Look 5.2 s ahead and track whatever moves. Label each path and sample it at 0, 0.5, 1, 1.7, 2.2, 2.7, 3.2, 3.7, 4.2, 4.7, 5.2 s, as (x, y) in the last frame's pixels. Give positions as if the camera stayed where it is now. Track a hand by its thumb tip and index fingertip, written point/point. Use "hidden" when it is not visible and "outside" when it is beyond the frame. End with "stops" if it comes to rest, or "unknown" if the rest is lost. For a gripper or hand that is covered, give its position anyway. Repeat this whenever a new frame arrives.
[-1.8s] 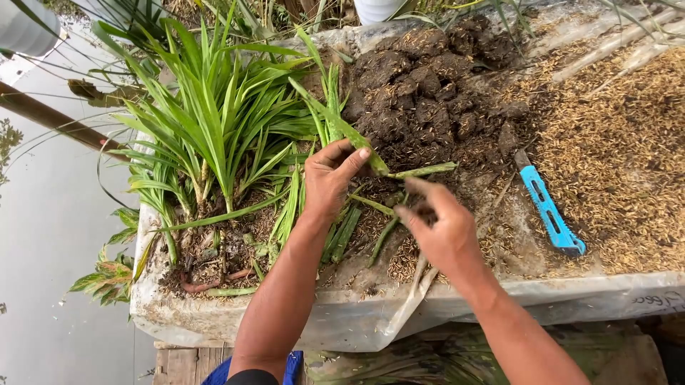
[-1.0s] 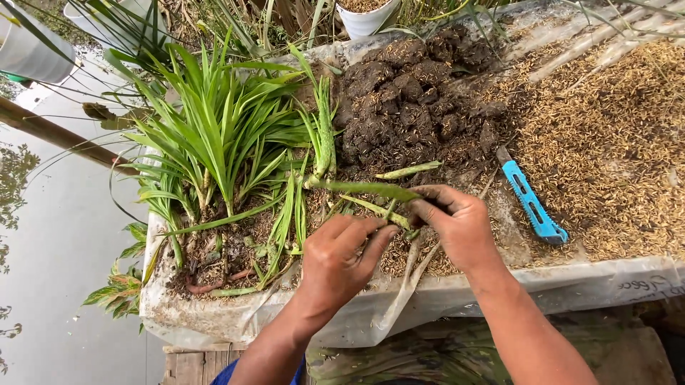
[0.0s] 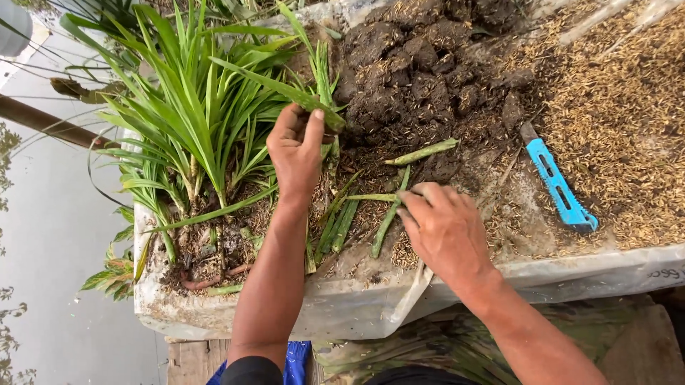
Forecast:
long broad aloe leaf: (287, 92) (244, 102) (320, 104) (283, 98) (286, 98) (292, 99) (349, 125) (366, 122) (380, 118) (364, 142) (304, 107)
yellow-green aloe leaf: (375, 197) (375, 197) (375, 197) (396, 197) (401, 195) (470, 130) (450, 120) (428, 119) (441, 119) (419, 115) (353, 81)
slender green aloe leaf: (389, 217) (389, 192) (445, 152) (424, 181) stops
left hand: (318, 115)/(318, 103) (270, 113)/(269, 99) (345, 140)/(344, 127) (317, 125)/(315, 110) (314, 127)/(313, 117) (320, 128)/(320, 117) (375, 161)/(376, 150) (391, 161)/(383, 151) (405, 170)/(403, 154) (400, 166)/(401, 153) (350, 139)/(348, 130)
right hand: (403, 214)/(403, 199) (380, 246)/(379, 227) (448, 201)/(450, 182) (435, 203)/(430, 197) (426, 214)/(427, 200) (476, 190)/(477, 173) (425, 176)/(423, 161) (408, 178)/(405, 168) (407, 175)/(411, 160) (404, 172)/(407, 160) (427, 200)/(429, 194)

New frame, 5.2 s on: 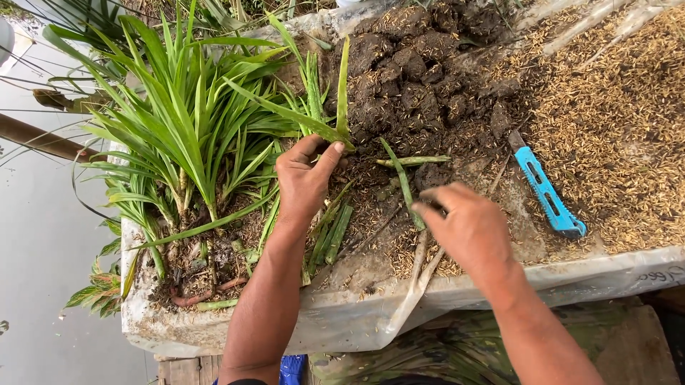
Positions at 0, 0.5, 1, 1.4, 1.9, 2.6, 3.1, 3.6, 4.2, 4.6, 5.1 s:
long broad aloe leaf: (293, 115) (301, 117) (310, 119) (336, 136) (342, 139) (329, 133) (312, 125) (318, 128) (344, 128) (347, 128) (351, 124)
yellow-green aloe leaf: (342, 91) (350, 92) (359, 96) (387, 116) (396, 118) (380, 111) (361, 99) (368, 103) (385, 116) (386, 121) (386, 129)
slender green aloe leaf: (404, 182) (419, 154) (454, 140) (434, 112) (435, 124) (428, 109) (406, 161) stops
small aloe shoot with pale stem: (415, 160) (415, 160) (415, 160) (415, 160) (415, 160) (415, 160) (415, 160) (451, 140) (423, 176) (421, 184) (412, 195)
left hand: (340, 147)/(338, 138) (343, 149)/(340, 144) (349, 152)/(348, 145) (375, 166)/(374, 158) (380, 164)/(380, 151) (370, 161)/(370, 149) (352, 155)/(351, 142) (358, 157)/(357, 145) (367, 163)/(366, 154) (370, 162)/(367, 160) (368, 164)/(357, 154)
right hand: (418, 207)/(420, 201) (424, 209)/(421, 203) (435, 190)/(435, 180) (402, 164)/(402, 156) (394, 161)/(393, 154) (413, 157)/(408, 151) (408, 178)/(402, 159) (462, 148)/(482, 98) (455, 184)/(452, 171) (458, 203)/(458, 197) (439, 218)/(434, 205)

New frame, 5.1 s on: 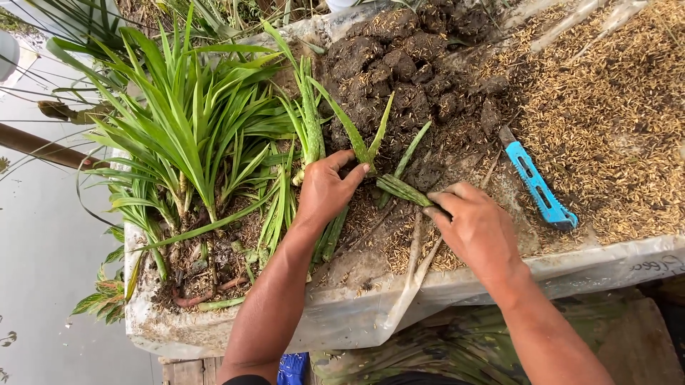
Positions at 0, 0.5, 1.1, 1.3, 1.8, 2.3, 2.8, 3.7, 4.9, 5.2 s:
long broad aloe leaf: (347, 124) (339, 134) (341, 132) (280, 118) (284, 114) (291, 114) (293, 119) (324, 130) (340, 133) (359, 124)
yellow-green aloe leaf: (381, 128) (392, 119) (394, 116) (330, 82) (336, 86) (345, 83) (349, 87) (381, 108) (413, 159) (413, 159)
small aloe shoot with pale stem: (405, 190) (418, 169) (385, 186) stops
short pointed aloe leaf: hidden hidden hidden (319, 233) (356, 216) (352, 221) (338, 217) (401, 155) (388, 152) (395, 146)
blunt cut aloe leaf piece: (335, 233) (335, 233) (335, 233) (335, 233) (364, 199) (362, 208) stops
left hand: (364, 163)/(353, 154) (368, 162)/(366, 157) (369, 165)/(370, 156) (328, 139)/(330, 133) (324, 142)/(322, 135) (330, 144)/(327, 134) (335, 145)/(333, 134) (358, 162)/(357, 156) (374, 175)/(369, 169) (379, 172)/(375, 164)
right hand: (434, 214)/(430, 202) (440, 206)/(443, 195) (390, 171)/(386, 159) (352, 206)/(345, 199) (368, 242)/(362, 242) (336, 261)/(357, 244) (342, 252)/(348, 226) (387, 181)/(388, 175) (384, 180)/(389, 166) (384, 182)/(390, 164)

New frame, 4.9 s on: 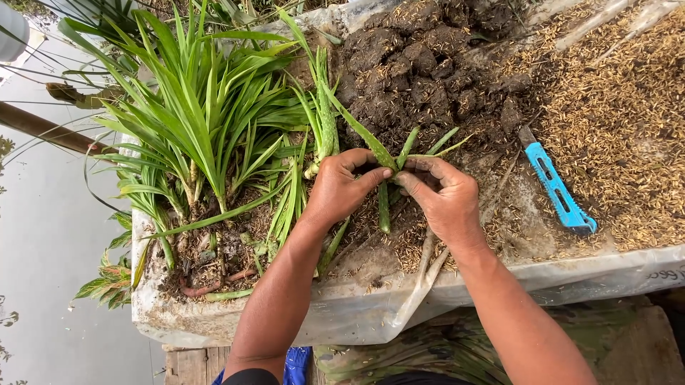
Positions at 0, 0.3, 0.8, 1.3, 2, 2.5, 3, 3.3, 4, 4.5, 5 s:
long broad aloe leaf: (356, 126) (377, 117) (371, 121) (318, 110) (310, 107) (301, 106) (304, 104) (324, 112) (307, 111) (322, 114) (314, 110)
yellow-green aloe leaf: (449, 149) (449, 149) (449, 149) (449, 149) (449, 149) (449, 149) (449, 149) (449, 149) (449, 149) (412, 153) (382, 219)
short pointed aloe leaf: (407, 148) (414, 141) (415, 140) (362, 106) (354, 104) (345, 99) (347, 97) (367, 110) (351, 103) (366, 111) (357, 105)
blunt cut aloe leaf piece: (384, 207) (384, 207) (384, 207) (384, 207) (368, 209) stops
thin olive-green aloe leaf: (335, 244) (335, 244) (335, 244) (335, 244) (335, 244) (327, 255) (383, 186) (430, 183) (355, 209) stops
left hand: (389, 170)/(384, 164) (395, 168)/(391, 159) (396, 172)/(393, 162) (356, 148)/(354, 140) (349, 141)/(346, 132) (339, 140)/(337, 131) (343, 139)/(340, 130) (356, 149)/(353, 143) (344, 142)/(343, 137) (354, 148)/(350, 147) (346, 141)/(344, 141)
right hand: (400, 176)/(405, 162) (400, 178)/(407, 160) (401, 179)/(406, 161) (427, 190)/(428, 182) (383, 226)/(387, 217) (344, 254)/(337, 246) (395, 216)/(386, 204) (439, 179)/(430, 162) (388, 222)/(378, 196) (424, 154)/(424, 150) (426, 173)/(416, 163)

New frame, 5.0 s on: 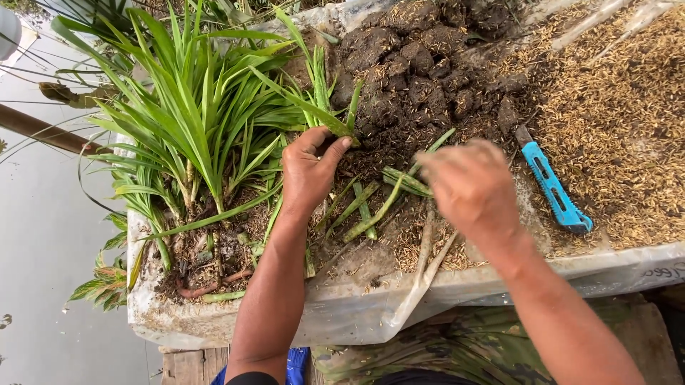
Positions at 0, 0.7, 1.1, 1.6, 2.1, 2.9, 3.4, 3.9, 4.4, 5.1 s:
long broad aloe leaf: (310, 109) (317, 111) (317, 112) (325, 113) (331, 117) (345, 125) (347, 127) stops
slender green aloe leaf: (432, 149) (432, 149) (442, 145) (453, 141) (429, 128) (410, 119) (419, 116) (421, 116) (419, 112) (423, 116)
short pointed aloe leaf: (354, 105) (360, 111) (362, 111) (368, 113) (375, 119) (388, 128) (393, 135) (392, 133) (390, 128) (395, 133)
left hand: (343, 141)/(340, 140) (347, 145)/(344, 144) (348, 146)/(345, 141) (358, 151)/(354, 147) (367, 152)/(363, 155) (379, 159)/(377, 160) (384, 154)/(383, 154) (386, 156)/(384, 151) (381, 157)/(380, 146) (388, 159)/(387, 148)
right hand: (423, 172)/(413, 162) (429, 177)/(423, 168) (429, 165)/(429, 166) (452, 149)/(454, 142) (427, 143)/(447, 110) (395, 165)/(398, 142) (399, 162)/(399, 152) (398, 161)/(399, 148) (393, 161)/(397, 145) (401, 158)/(401, 148)

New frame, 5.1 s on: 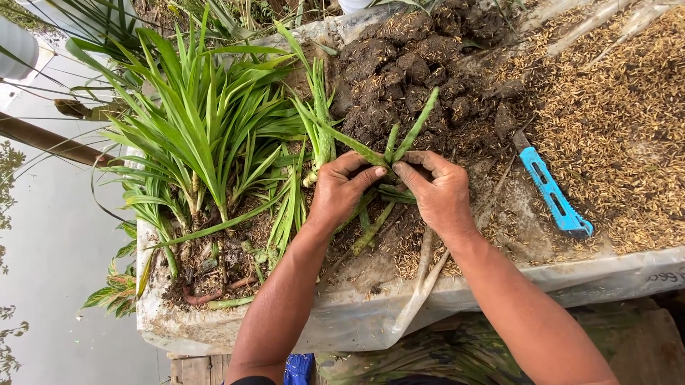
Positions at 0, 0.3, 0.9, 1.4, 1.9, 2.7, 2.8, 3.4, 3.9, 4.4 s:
long broad aloe leaf: (345, 140) (342, 142) (337, 155) (339, 145) (335, 143) (385, 174) (392, 178) (430, 201) (441, 197) (444, 203)
slender green aloe leaf: (416, 126) (407, 127) (408, 121) (401, 118) (390, 115) (368, 165) stops
short pointed aloe leaf: (392, 142) (385, 142) (388, 145) (382, 134) (368, 131) (390, 161) stops
blue utility knife: (551, 188) (551, 188) (551, 188) (551, 188) (551, 188) (551, 188) (551, 188) (532, 173) (473, 220) (465, 223)
left hand: (385, 168)/(384, 158) (384, 167)/(381, 157) (393, 169)/(385, 154) (388, 168)/(387, 152) (381, 165)/(381, 151) (439, 219)/(459, 190) (450, 219)/(468, 206) (426, 207)/(425, 198) (433, 206)/(430, 199) (434, 210)/(432, 204)
right hand: (397, 167)/(398, 157) (385, 176)/(390, 160) (388, 171)/(393, 156) (388, 175)/(390, 161) (387, 181)/(388, 162) (477, 222)/(468, 188) (479, 224)/(473, 188) (532, 192)/(539, 171) (475, 233)/(464, 211) (468, 234)/(460, 209)

